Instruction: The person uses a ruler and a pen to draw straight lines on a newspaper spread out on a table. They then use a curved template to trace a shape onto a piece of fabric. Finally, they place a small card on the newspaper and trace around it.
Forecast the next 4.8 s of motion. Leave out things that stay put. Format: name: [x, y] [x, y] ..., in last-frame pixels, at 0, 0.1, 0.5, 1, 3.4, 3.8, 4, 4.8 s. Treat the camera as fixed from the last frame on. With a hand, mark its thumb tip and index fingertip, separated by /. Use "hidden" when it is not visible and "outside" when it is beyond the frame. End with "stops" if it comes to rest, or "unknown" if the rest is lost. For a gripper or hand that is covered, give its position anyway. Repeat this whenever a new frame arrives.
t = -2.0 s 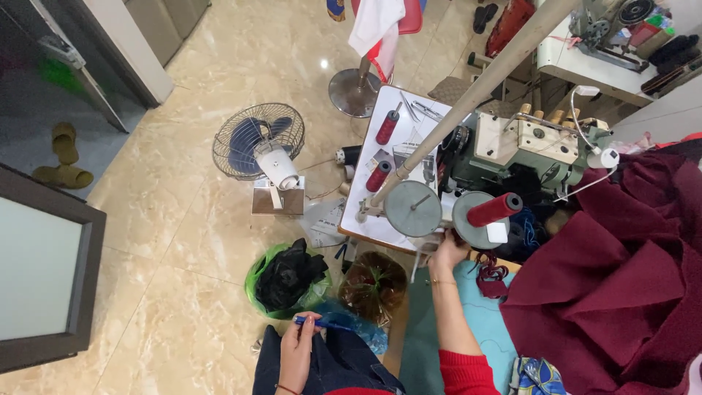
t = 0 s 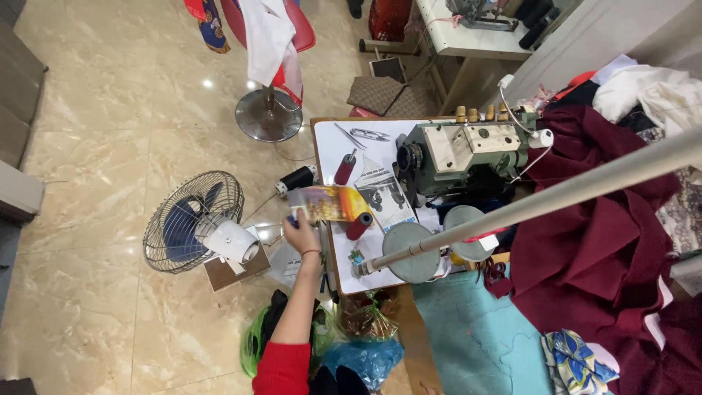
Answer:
blue pen: [293, 222] [280, 236] [250, 364] outside hidden outside outside outside
orange picture card: [328, 204] [317, 208] [232, 295] [348, 372] outside outside outside outside
left hand: [304, 208]/[302, 216] [287, 223]/[285, 227] [233, 341]/[235, 349] outside outside outside outside outside

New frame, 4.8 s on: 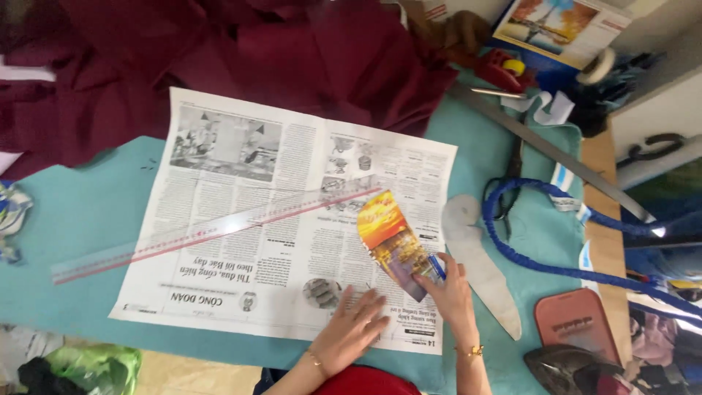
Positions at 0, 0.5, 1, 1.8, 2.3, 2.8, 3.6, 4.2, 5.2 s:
blue pen: [437, 267] [471, 255] [425, 254] [430, 193] [426, 200] [489, 254] [445, 249] stops
orange picture card: [396, 245] [396, 240] [391, 246] [394, 213] [388, 219] stops
clear ruler with red markings: [219, 229] [219, 229] [219, 229] [207, 222] [205, 207] stops
left hand: [369, 339]/[386, 318] [298, 322]/[330, 312] [251, 324]/[286, 306] [332, 214]/[326, 189] [384, 264]/[376, 232] [384, 263]/[375, 232] [395, 270]/[370, 232] [395, 268]/[372, 232] [391, 262]/[371, 232]
right hand: [419, 276]/[440, 255] [476, 265]/[479, 240] [407, 267]/[427, 261] [417, 205]/[418, 197] [418, 205]/[420, 196] [504, 244]/[481, 232] [434, 253]/[431, 249] stops

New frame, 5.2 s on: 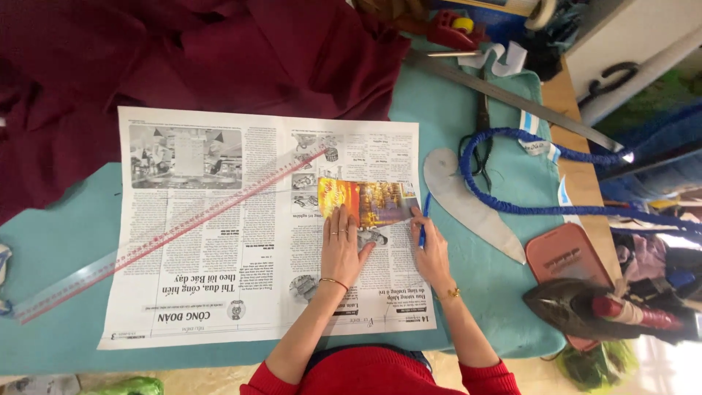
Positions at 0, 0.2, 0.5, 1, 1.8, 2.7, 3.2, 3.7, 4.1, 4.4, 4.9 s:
blue pen: [424, 221] [425, 221] [425, 222] [418, 222] [304, 226] [411, 223] [303, 239] [393, 250] [399, 235] [387, 246] [388, 245]
left hand: [376, 245]/[352, 219] [361, 234]/[352, 219] [344, 220]/[347, 218] [345, 225]/[366, 218] [339, 228]/[385, 203] [339, 230]/[386, 204] [339, 229]/[386, 202] [336, 234]/[382, 205] [352, 225]/[363, 227] [339, 229]/[348, 233] [331, 231]/[342, 233]
right hand: [413, 227]/[410, 225] [413, 225]/[411, 224] [413, 225]/[411, 222] [413, 224]/[410, 218] [296, 218]/[301, 216] [408, 220]/[404, 220] [297, 227]/[299, 224] [385, 245]/[386, 239] [402, 228]/[393, 227] [391, 242]/[382, 241] [384, 236]/[378, 234]

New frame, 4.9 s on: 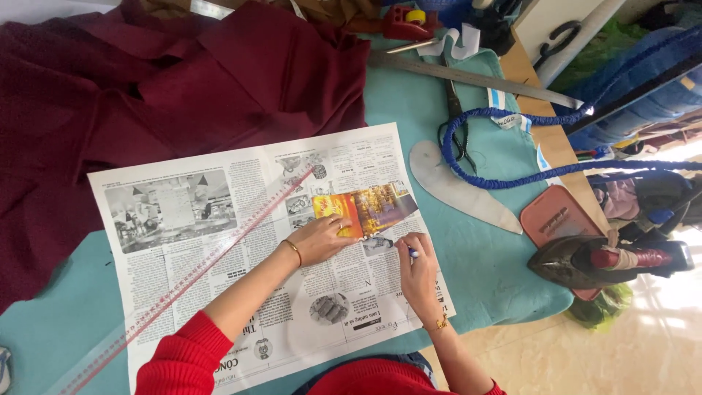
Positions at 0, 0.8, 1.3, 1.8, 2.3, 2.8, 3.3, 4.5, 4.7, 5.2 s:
blue pen: [406, 249] [391, 234] [383, 240] [411, 227] [392, 233] [417, 183] [500, 178] [420, 218] [395, 221] [392, 221]
orange picture card: [365, 210] [365, 207] [365, 208] [364, 208] [361, 210] [366, 206] [462, 148] stops
clear ruler with red markings: [184, 276] [184, 276] [184, 276] [184, 276] [184, 276] [178, 293] [205, 280] [294, 274] [293, 268] [289, 269]
left hand: [341, 245]/[353, 244] [344, 237]/[358, 238] [348, 237]/[356, 240] [348, 239]/[357, 241] [326, 229]/[337, 214] [200, 286]/[167, 279] [175, 348]/[182, 358] [260, 290]/[251, 287] [259, 285]/[249, 285] [258, 284]/[250, 284]
right hand: [400, 241]/[393, 240] [389, 240]/[382, 230] [380, 236]/[378, 238] [401, 224]/[402, 226] [379, 226]/[375, 226] [382, 213]/[385, 184] [477, 175]/[487, 157] [430, 201]/[408, 205] [390, 222]/[385, 219] [386, 224]/[387, 226]

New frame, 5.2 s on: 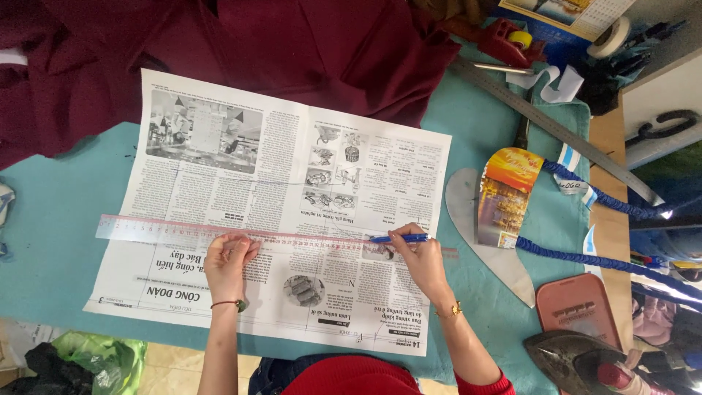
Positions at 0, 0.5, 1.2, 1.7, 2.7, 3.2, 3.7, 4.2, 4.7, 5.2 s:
blue pen: [399, 238] [419, 246] [374, 330] [345, 335] [237, 283] [180, 197] [173, 183] [170, 180] [148, 205] [119, 224]
clear ruler with red markings: [275, 240] [276, 240] [273, 333] [111, 343] [88, 267] [67, 296] [49, 298] [50, 304] [41, 309] [36, 326]
left hand: [246, 241]/[238, 237] [247, 239]/[240, 236] [251, 316]/[257, 306] [200, 329]/[211, 306] [119, 291]/[114, 261] [110, 294]/[114, 266] [100, 293]/[106, 264] [107, 293]/[108, 264] [111, 297]/[111, 267] [115, 299]/[114, 269]
right hand: [392, 238]/[392, 241] [411, 239]/[411, 241] [354, 339]/[346, 323] [321, 349]/[316, 323] [229, 274]/[224, 270] [177, 198]/[178, 187] [165, 182]/[172, 172] [162, 182]/[167, 170] [143, 211]/[136, 202] [108, 234]/[107, 227]

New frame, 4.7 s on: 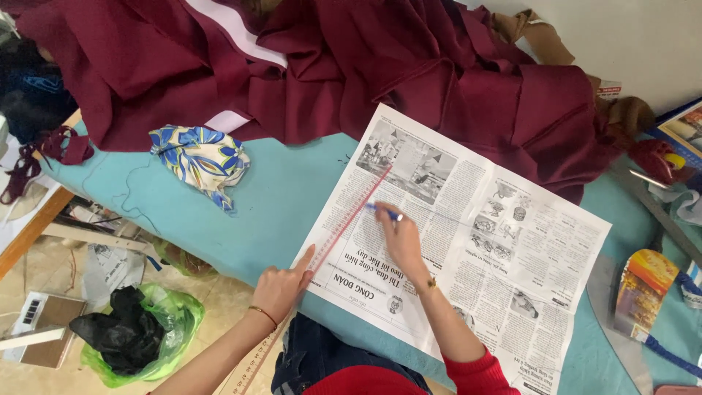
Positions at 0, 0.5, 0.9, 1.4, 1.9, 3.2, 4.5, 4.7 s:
blue pen: [384, 212] [375, 222] [358, 248] [330, 301] [350, 308] [449, 321] [562, 178] [529, 215]
clear ruler with red markings: [307, 272] [305, 283] [304, 287] [305, 290] [303, 282] [348, 274] [352, 269] [357, 269]
newspaper sheet: [455, 252] [455, 252] [455, 252] [455, 252] [455, 252] [455, 252] [471, 221] [476, 220]
left hand: [312, 275]/[316, 250] [314, 277]/[316, 251] [316, 279]/[318, 252] [317, 279]/[316, 252] [311, 279]/[306, 250] [320, 290]/[315, 289] [319, 274]/[309, 276] [319, 274]/[311, 273]
right hand: [380, 215]/[373, 206] [367, 227]/[360, 221] [347, 255]/[342, 249] [327, 299]/[319, 292] [349, 312]/[337, 306] [416, 324]/[418, 291] [537, 162]/[551, 150] [504, 202]/[510, 193]

